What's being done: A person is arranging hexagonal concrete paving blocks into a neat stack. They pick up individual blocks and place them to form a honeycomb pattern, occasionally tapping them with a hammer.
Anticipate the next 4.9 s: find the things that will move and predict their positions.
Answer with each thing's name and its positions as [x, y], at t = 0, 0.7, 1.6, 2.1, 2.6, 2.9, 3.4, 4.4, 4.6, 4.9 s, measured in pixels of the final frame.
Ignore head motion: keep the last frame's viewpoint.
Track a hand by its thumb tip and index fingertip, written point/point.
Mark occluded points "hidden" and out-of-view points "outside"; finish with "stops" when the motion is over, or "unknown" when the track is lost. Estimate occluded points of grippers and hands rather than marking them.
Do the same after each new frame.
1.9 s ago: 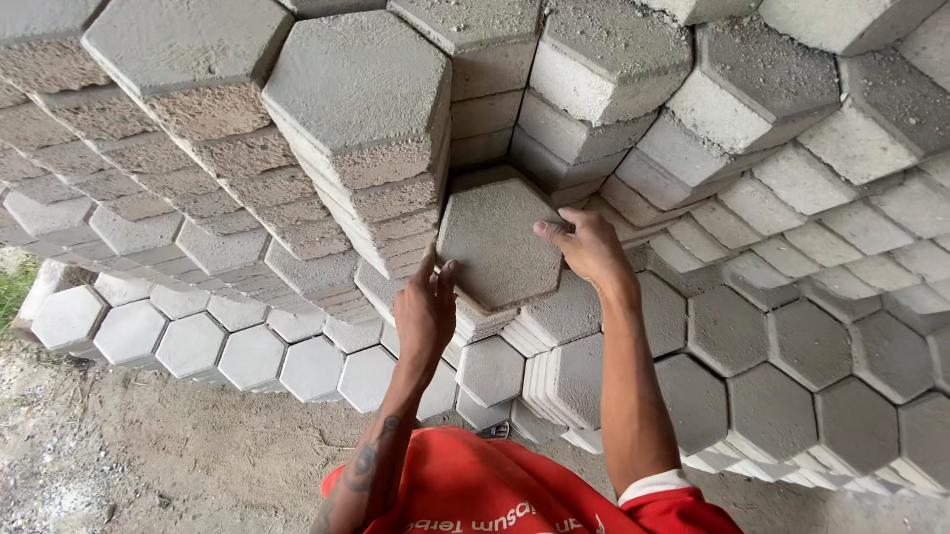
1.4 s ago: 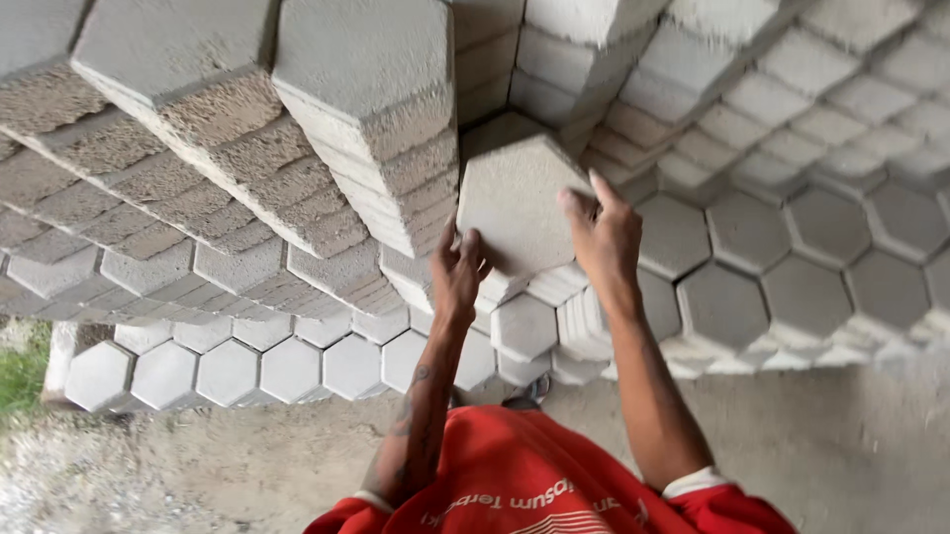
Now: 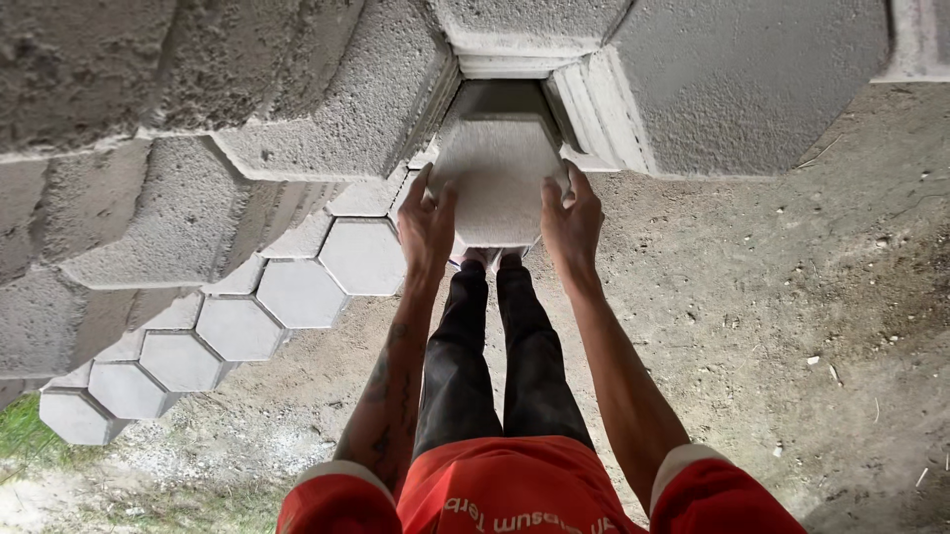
hexagonal concrete paving block: [496, 181] [497, 182] [496, 149] [503, 133] stops
left hand: [454, 185]/[434, 165] [473, 227]/[479, 191] [463, 228]/[477, 182] [448, 314]/[435, 286] [279, 414]/[284, 359] unknown
right hand: [546, 181]/[564, 162] [515, 233]/[509, 185] [520, 229]/[513, 173] [547, 368]/[569, 328] [449, 398]/[475, 314] unknown

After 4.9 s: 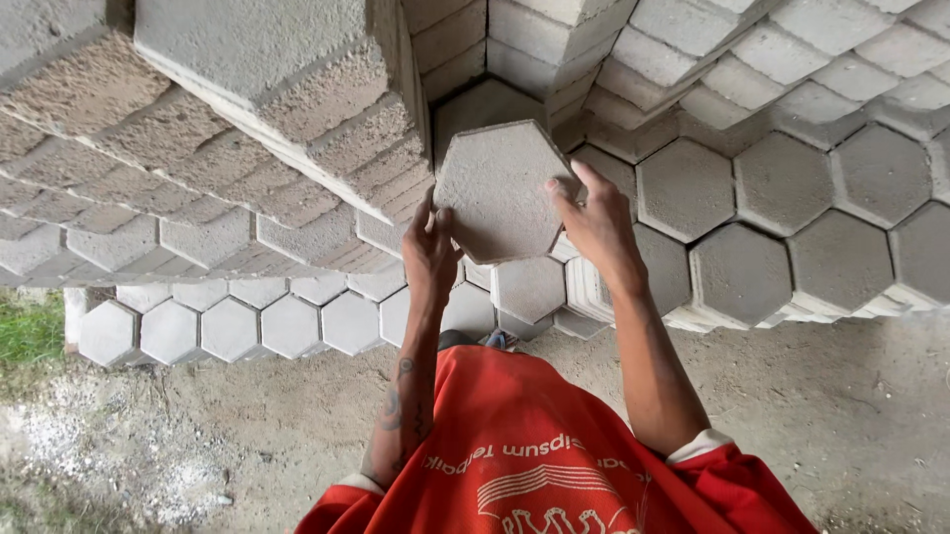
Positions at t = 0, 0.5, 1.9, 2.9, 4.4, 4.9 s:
hexagonal concrete paving block: [503, 193] [508, 214] [536, 282] [546, 269] [530, 281] [530, 281]
left hand: [446, 206]/[433, 186] [447, 228]/[437, 199] [510, 282]/[498, 265] [517, 301]/[526, 277] [499, 298]/[493, 289] [468, 210]/[451, 204]
right hand: [556, 180]/[575, 165] [559, 229]/[578, 203] [550, 308]/[567, 306] [529, 308]/[541, 285] [560, 196]/[573, 187] [544, 189]/[551, 176]

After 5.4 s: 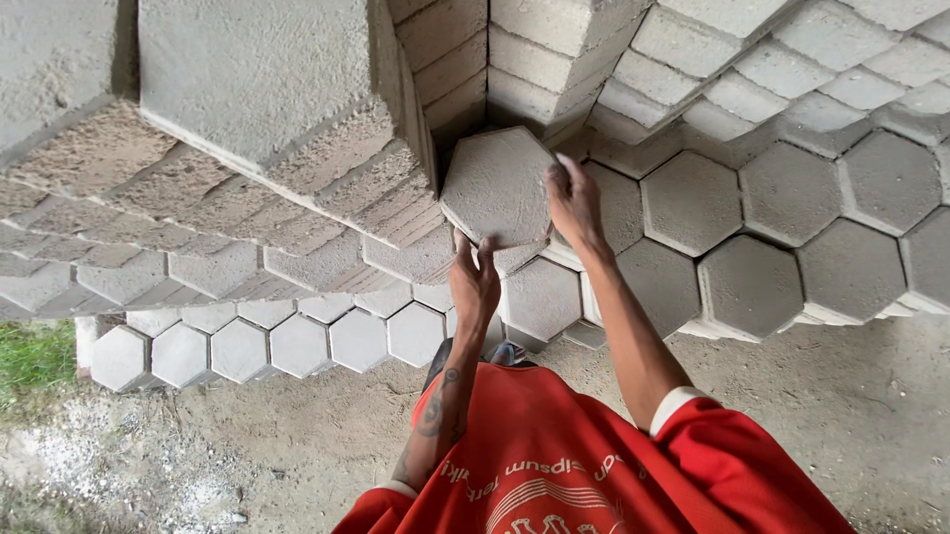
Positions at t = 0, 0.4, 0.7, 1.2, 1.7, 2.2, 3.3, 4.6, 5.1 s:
hexagonal concrete paving block: [500, 187] [511, 213] [515, 217] [532, 272] [555, 336] [557, 324] [561, 303] [537, 320] [537, 320]
hexagonal concrete paving block: hidden [493, 193] [493, 193] [493, 193] [493, 193] [493, 193] [493, 193] [493, 193] [494, 224]
left hand: [487, 238]/[463, 226] [463, 240]/[455, 223] [467, 240]/[452, 229] [478, 277]/[465, 254] [531, 324]/[512, 306] [526, 326]/[509, 299] [522, 339]/[538, 304] [459, 280]/[464, 265] [466, 260]/[444, 242]
right hand: [550, 172]/[555, 159] [563, 201]/[591, 188] [550, 189]/[567, 181] [571, 271]/[589, 258] [582, 344]/[595, 343] [570, 339]/[594, 331] [552, 352]/[569, 317] [536, 191]/[551, 187] [504, 277]/[514, 276]

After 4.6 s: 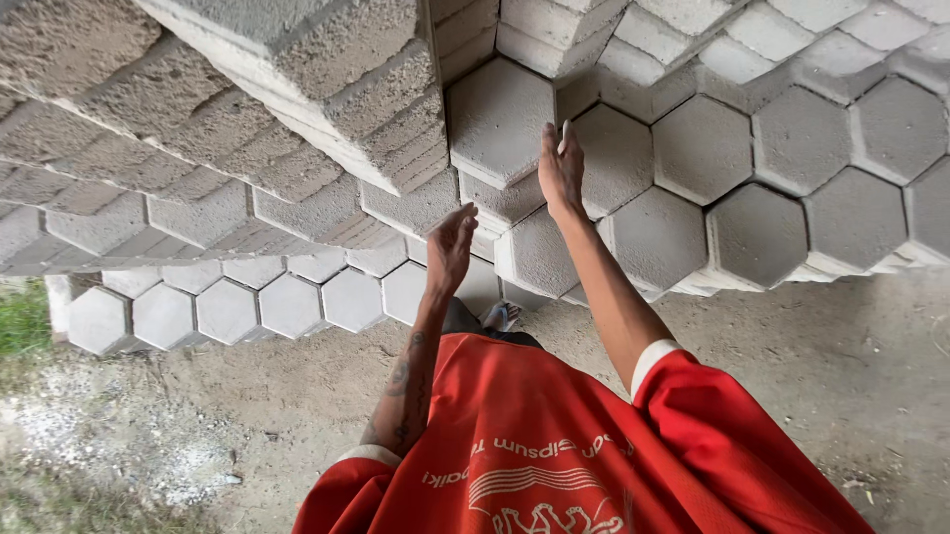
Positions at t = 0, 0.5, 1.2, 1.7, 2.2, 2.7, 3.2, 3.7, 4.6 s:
hexagonal concrete paving block: [499, 119] [504, 162] [515, 176] [530, 209] [562, 281] [567, 274] [567, 273] [573, 248] [556, 253]
left hand: [469, 218]/[474, 204] [478, 196]/[452, 180] [473, 198]/[464, 183] [486, 224]/[477, 199] [529, 270]/[525, 254] [539, 275]/[527, 245] [543, 314]/[556, 276] [546, 294]/[559, 252] [443, 286]/[444, 265]
right hand: [551, 123]/[565, 122] [521, 211]/[528, 214] [549, 158]/[563, 146] [581, 217]/[596, 198] [602, 298]/[617, 287] [595, 301]/[617, 289] [559, 322]/[584, 294] [564, 298]/[586, 271] [521, 314]/[558, 289]

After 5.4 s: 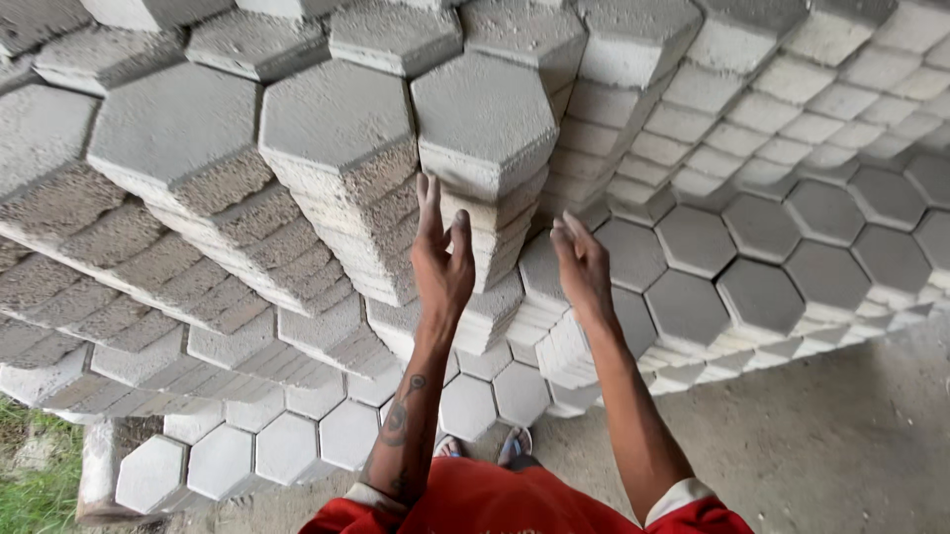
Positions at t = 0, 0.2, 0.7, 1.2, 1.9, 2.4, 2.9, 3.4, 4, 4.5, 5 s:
hexagonal concrete paving block: [482, 107] [482, 107] [485, 115] [503, 169] [494, 187] [513, 274] [533, 426] [515, 412] [515, 380] [515, 378] [515, 369]
left hand: [460, 213]/[431, 176] [484, 203]/[442, 161] [482, 200]/[439, 164] [468, 189]/[434, 179] [440, 221]/[414, 196] [445, 295]/[431, 264] [505, 409]/[491, 398] [499, 396]/[491, 392] [504, 375]/[493, 357] [503, 394]/[511, 365] [503, 383]/[510, 355]
right hand: [557, 224]/[564, 210] [564, 130]/[575, 126] [539, 123]/[550, 117] [614, 164]/[625, 148] [533, 151]/[555, 132] [566, 280]/[589, 256] [564, 421]/[576, 416] [539, 408]/[548, 409] [533, 390]/[548, 380] [522, 404]/[524, 378] [524, 399]/[522, 370]

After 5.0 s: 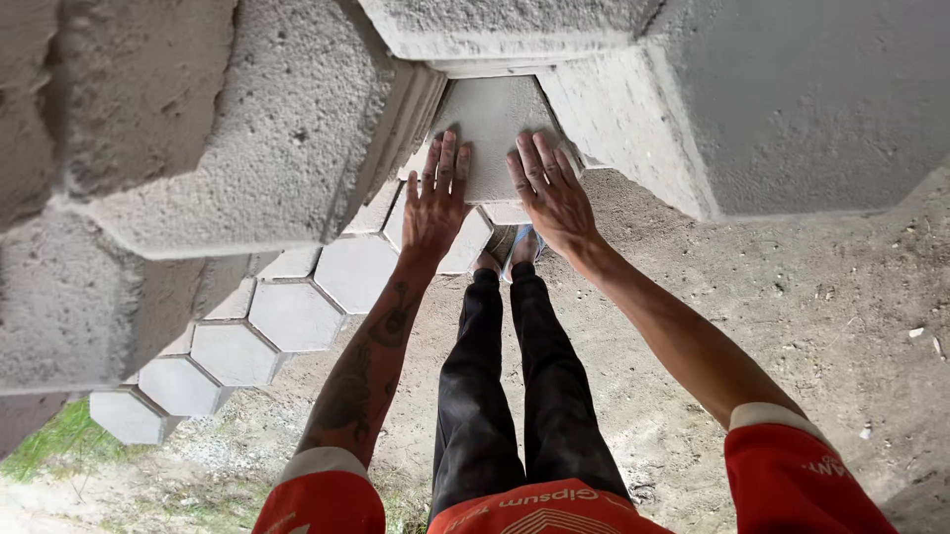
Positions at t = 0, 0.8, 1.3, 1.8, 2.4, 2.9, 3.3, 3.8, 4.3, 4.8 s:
left hand: [476, 197]/[466, 148] [479, 213]/[468, 154] [453, 381]/[440, 354] unknown
right hand: [527, 197]/[507, 156] [522, 205]/[524, 156] [530, 356]/[545, 382] unknown

